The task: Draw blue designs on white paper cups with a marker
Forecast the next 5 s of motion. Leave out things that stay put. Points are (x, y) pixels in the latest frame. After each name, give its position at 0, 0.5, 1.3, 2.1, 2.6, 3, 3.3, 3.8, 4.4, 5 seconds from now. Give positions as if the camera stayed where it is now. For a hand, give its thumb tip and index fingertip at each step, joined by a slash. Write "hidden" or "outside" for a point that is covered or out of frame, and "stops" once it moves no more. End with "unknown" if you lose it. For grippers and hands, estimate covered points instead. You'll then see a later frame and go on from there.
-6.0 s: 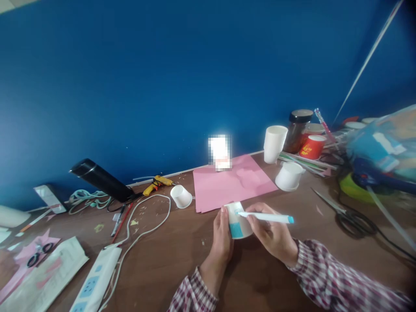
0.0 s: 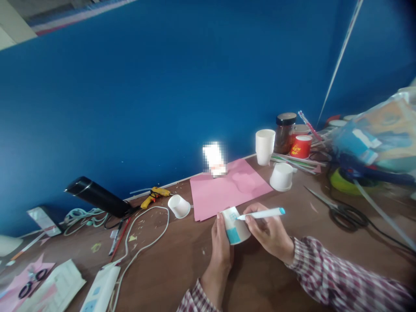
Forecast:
white paper cup with blue drawing: (235, 225) (235, 225) (228, 212) (231, 212) (233, 214) stops
left hand: (219, 215)/(232, 213) (219, 214)/(231, 211) (220, 210)/(233, 203) (224, 214)/(229, 204) (228, 217)/(232, 210) (230, 218)/(231, 210) (231, 217)/(234, 209) (232, 216)/(234, 208) (230, 216)/(233, 206) (231, 216)/(231, 205)
right hand: (246, 215)/(247, 221) (249, 212)/(248, 217) (248, 210)/(242, 202) (253, 208)/(245, 203) (246, 215)/(244, 214) stops

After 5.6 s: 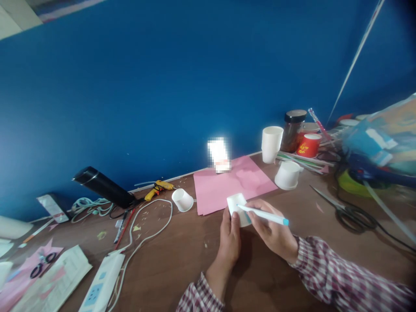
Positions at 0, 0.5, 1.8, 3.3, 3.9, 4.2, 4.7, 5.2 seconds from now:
left hand: (234, 212)/(235, 201) (235, 212)/(234, 200) (235, 212)/(238, 203) (236, 211)/(240, 204) stops

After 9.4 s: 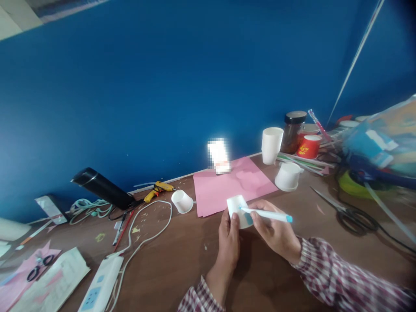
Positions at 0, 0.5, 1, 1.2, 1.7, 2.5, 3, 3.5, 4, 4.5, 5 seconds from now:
white paper cup with blue drawing: (239, 212) (238, 212) (238, 212) (238, 212) (232, 212) (232, 205) (234, 202) (235, 205) (230, 212) (226, 210) (229, 213)
white marker with blue end: (267, 214) (265, 218) (267, 215) (267, 214) (270, 214) (258, 223) (258, 223) (259, 225) (256, 235) (268, 223) (268, 232)
left hand: (235, 212)/(240, 208) (235, 213)/(239, 207) (234, 213)/(238, 207) (234, 212)/(238, 207) (220, 209)/(231, 205) (215, 207)/(232, 202) (226, 211)/(233, 206) (238, 215)/(235, 208) (237, 215)/(236, 220) (233, 211)/(234, 209) (236, 215)/(235, 212)
right hand: (252, 211)/(250, 211) (251, 214)/(249, 216) (253, 212)/(250, 212) (252, 212)/(251, 212) (255, 210)/(250, 204) (246, 219)/(242, 213) (248, 217)/(242, 216) (250, 219)/(243, 220) (248, 228)/(240, 222) (254, 221)/(245, 213) (252, 231)/(250, 231)

